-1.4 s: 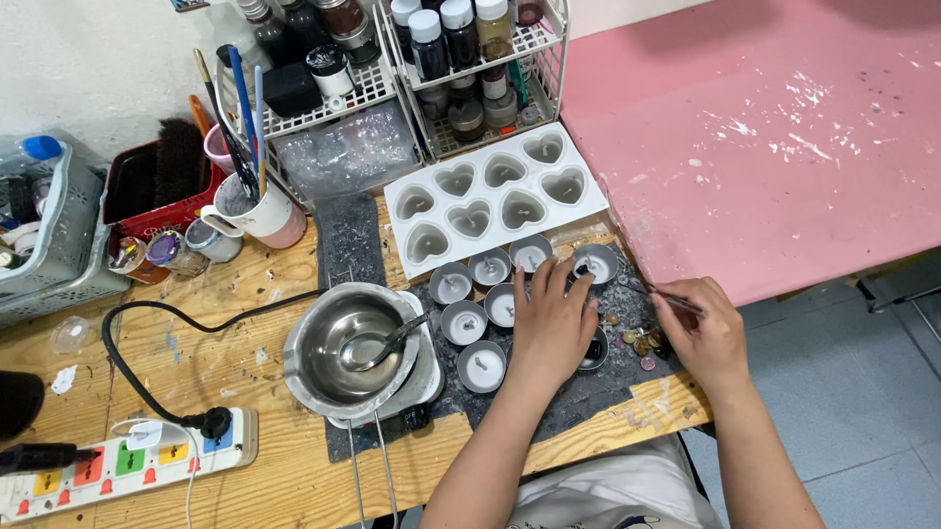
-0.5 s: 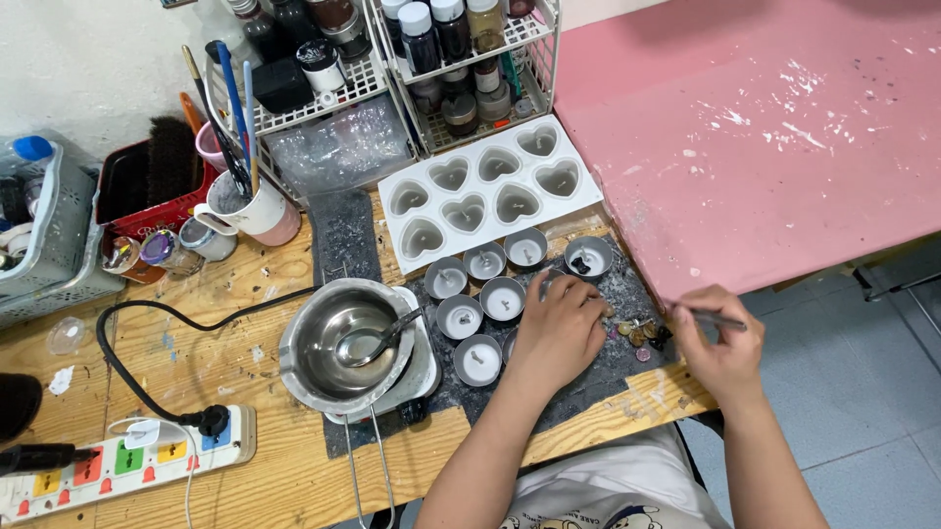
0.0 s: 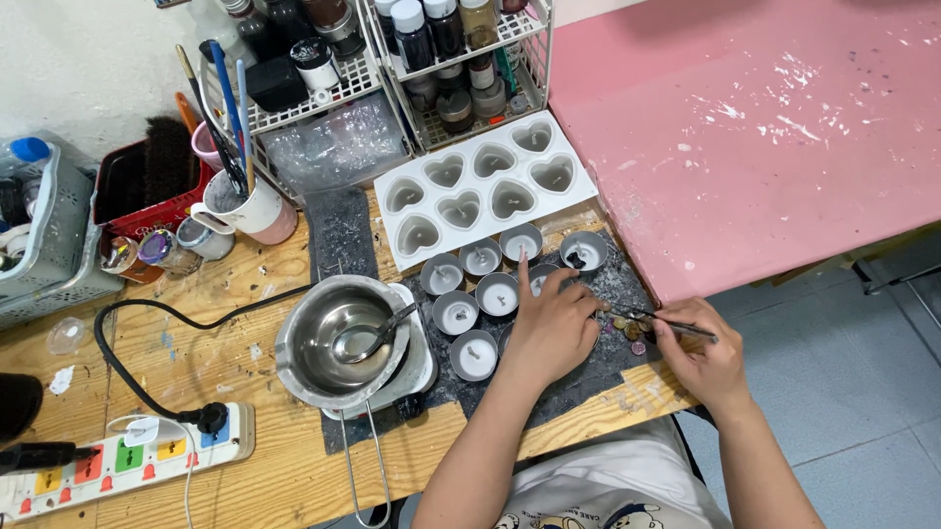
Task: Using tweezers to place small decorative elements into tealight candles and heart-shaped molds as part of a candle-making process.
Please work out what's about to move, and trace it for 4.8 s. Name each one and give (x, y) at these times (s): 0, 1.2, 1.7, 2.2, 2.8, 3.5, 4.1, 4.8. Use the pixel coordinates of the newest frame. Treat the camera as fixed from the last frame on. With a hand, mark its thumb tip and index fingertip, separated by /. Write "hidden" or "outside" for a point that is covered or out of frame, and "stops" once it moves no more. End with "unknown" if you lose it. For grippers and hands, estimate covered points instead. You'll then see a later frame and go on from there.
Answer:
metal tweezers: (665, 322) (651, 309) (668, 311) (650, 281) (562, 231) (568, 209) stops
small amber charm: hidden (603, 296) (604, 296) (569, 266) (554, 250) (537, 233) (537, 244) (522, 232)
left hand: (591, 318)/(599, 310) (548, 296)/(556, 276) (509, 367)/(510, 341) (521, 373)/(523, 351) (510, 316)/(512, 296) (506, 320)/(503, 297) (511, 320)/(498, 285) (511, 318)/(491, 283)
right hand: (657, 323)/(664, 315) (641, 309)/(649, 303) (659, 308)/(667, 306) (644, 280)/(653, 282) (553, 247)/(562, 233) (562, 217)/(571, 209) stops

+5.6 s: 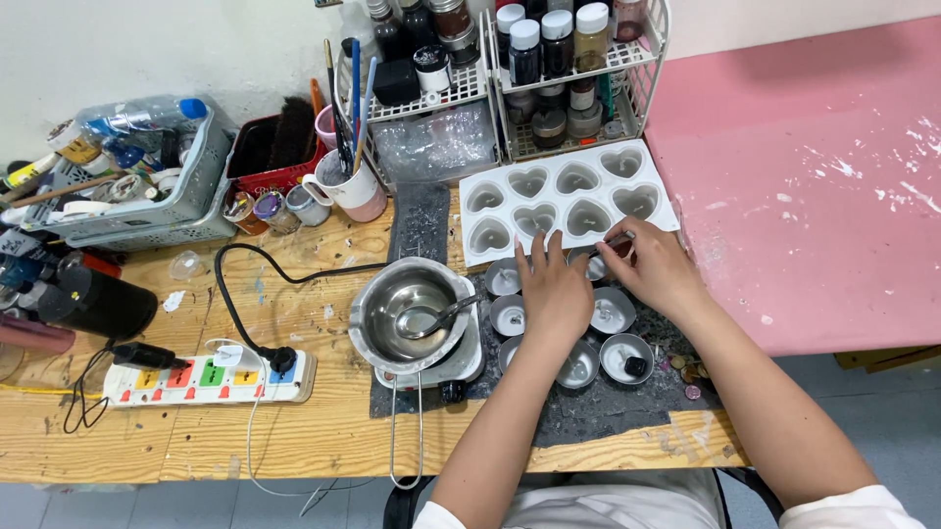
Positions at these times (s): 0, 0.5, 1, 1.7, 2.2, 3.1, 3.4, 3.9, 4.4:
metal tweezers: (603, 245) (608, 247) (625, 242) (629, 245) (765, 267) (716, 369) (718, 371) (709, 373) (559, 361)
round yellow-green charm: (678, 361) (678, 361) (678, 361) (678, 361) (678, 361) (678, 361) (673, 361) (634, 356) (528, 366)
left hand: (583, 279)/(581, 260) (583, 277)/(583, 260) (584, 279)/(585, 257) (586, 279)/(583, 265) (583, 317)/(589, 290) (540, 397)/(544, 378) (531, 407)/(534, 385) (537, 423)/(512, 371) (541, 420)/(519, 364)
right hand: (601, 249)/(611, 243) (604, 252)/(611, 245) (625, 245)/(635, 237) (626, 249)/(636, 243) (749, 269)/(758, 259) (707, 375)/(717, 362) (709, 372)/(719, 363) (694, 372)/(710, 366) (550, 371)/(556, 359)

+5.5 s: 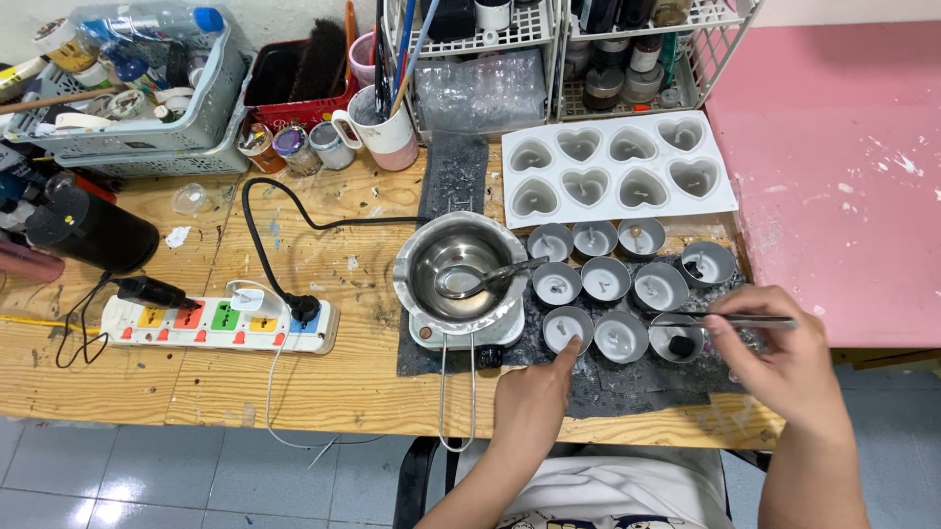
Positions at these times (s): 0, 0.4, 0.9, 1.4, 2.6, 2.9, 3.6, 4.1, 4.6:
metal tweezers: (723, 319) (859, 334) (815, 395) (793, 393) (667, 281) (650, 280) (693, 266) (709, 264) (859, 329)
round pink charm: (737, 376) (737, 376) (737, 376) (733, 375) (625, 286) hidden hidden hidden (610, 288)
left hand: (563, 377)/(576, 342) (565, 369)/(572, 341) (609, 379)/(608, 355) (630, 386)/(633, 374) (616, 327)/(608, 287) (623, 324)/(616, 284) (625, 320)/(615, 289) (623, 320)/(611, 288) (612, 335)/(613, 297)
right hand: (711, 326)/(720, 314) (842, 330)/(864, 326) (800, 396)/(811, 387) (778, 395)/(793, 387) (657, 289)/(665, 276) (645, 289)/(650, 274) (687, 272)/(696, 260) (704, 269)/(714, 259) (844, 325)/(859, 325)

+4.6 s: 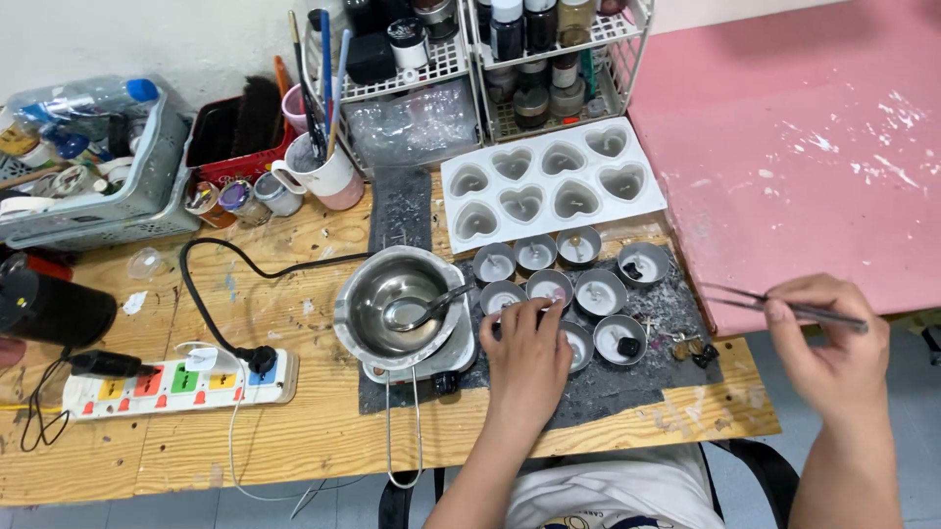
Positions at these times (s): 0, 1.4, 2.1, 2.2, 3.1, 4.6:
metal tweezers: (787, 307) (739, 381) (727, 332) (695, 314) (523, 290) (508, 281)
small black charm: (706, 356) (685, 367) (647, 324) (619, 310) (493, 308) (492, 308)
left hand: (563, 340)/(559, 303) (568, 350)/(570, 323) (568, 374)/(567, 344) (562, 378)/(552, 339) (539, 384)/(510, 341) (535, 380)/(502, 338)
right hand: (773, 305)/(787, 304) (726, 389)/(729, 380) (712, 334)/(718, 328) (681, 319)/(688, 313) (513, 299)/(520, 289) (506, 298)/(507, 286)

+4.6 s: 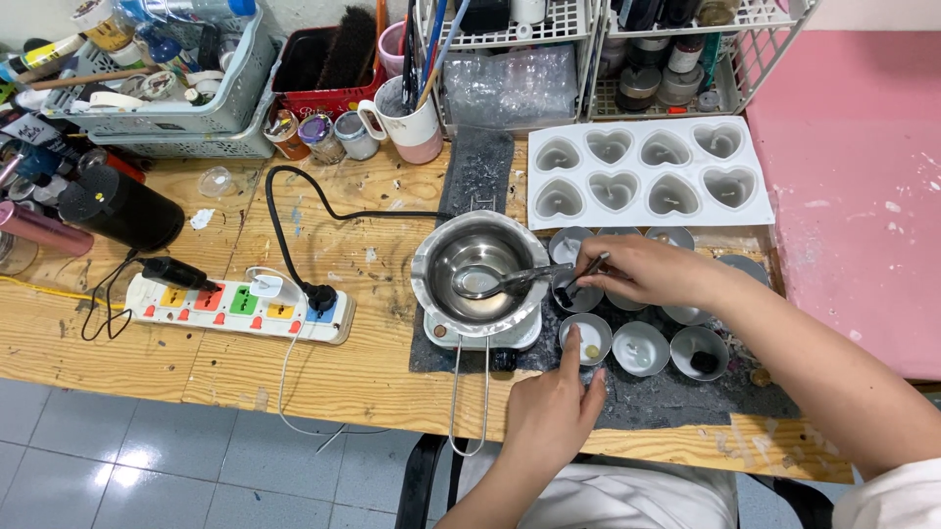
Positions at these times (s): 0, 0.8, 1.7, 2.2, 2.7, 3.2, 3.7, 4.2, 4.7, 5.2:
metal tweezers: (588, 270) (809, 302) (864, 375) (829, 373) (862, 357) (828, 372) (774, 351) (818, 350) (784, 331) (721, 323)
tiny silver charm: hidden hidden hidden hidden hidden hidden hidden hidden (717, 307) (675, 305)
left hand: (602, 378)/(569, 328) (586, 373)/(567, 325) (592, 374)/(582, 335) (592, 379)/(584, 334) (629, 380)/(628, 348) (686, 372)/(692, 340) (693, 357)/(695, 325) (611, 372)/(598, 327) (635, 392)/(627, 350) (661, 384)/(660, 350)
right hand: (583, 288)/(584, 276) (783, 311)/(793, 298) (849, 375)/(864, 366) (821, 376)/(833, 366) (838, 356)/(853, 350) (818, 374)/(831, 366) (763, 354)/(776, 345) (804, 344)/(820, 346) (772, 328)/(790, 325) (707, 328)/(722, 321)

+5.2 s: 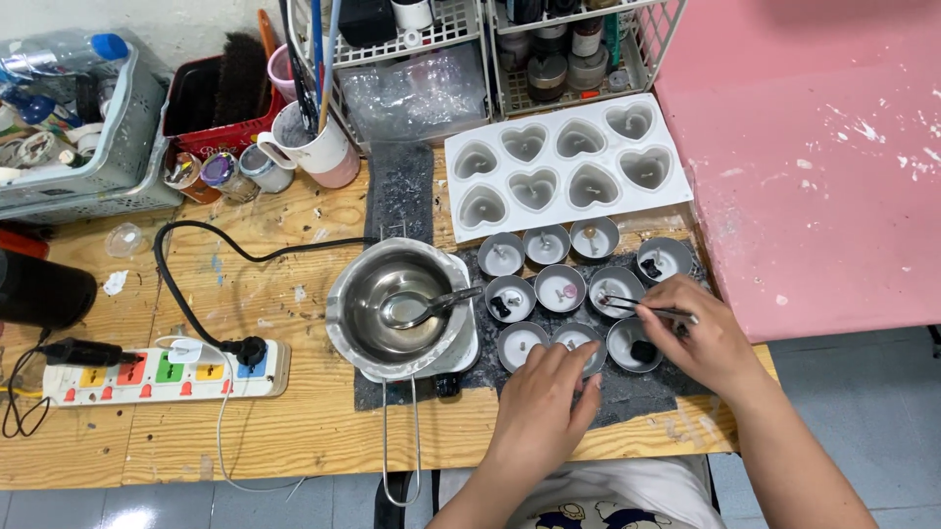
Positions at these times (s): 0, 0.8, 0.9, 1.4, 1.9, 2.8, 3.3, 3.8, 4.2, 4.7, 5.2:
metal tweezers: (651, 309) (653, 309) (652, 306) (667, 306) (663, 310) (748, 285) (810, 285) (748, 337) (751, 337) (746, 336) (799, 331)
left hand: (598, 384)/(594, 347) (604, 334)/(607, 295) (605, 330)/(604, 303) (596, 326)/(595, 299) (607, 333)/(606, 304) (608, 330)/(605, 301) (612, 334)/(611, 304) (625, 363)/(629, 348) (624, 370)/(630, 353) (626, 372)/(630, 357) (611, 373)/(615, 358)
right hand: (639, 315)/(652, 306) (637, 318)/(653, 307) (638, 317)/(651, 306) (655, 314)/(669, 306) (651, 315)/(664, 306) (739, 279)/(760, 284) (807, 278)/(828, 290) (737, 332)/(755, 330) (739, 330)/(758, 331) (737, 331)/(755, 330) (775, 321)/(799, 324)

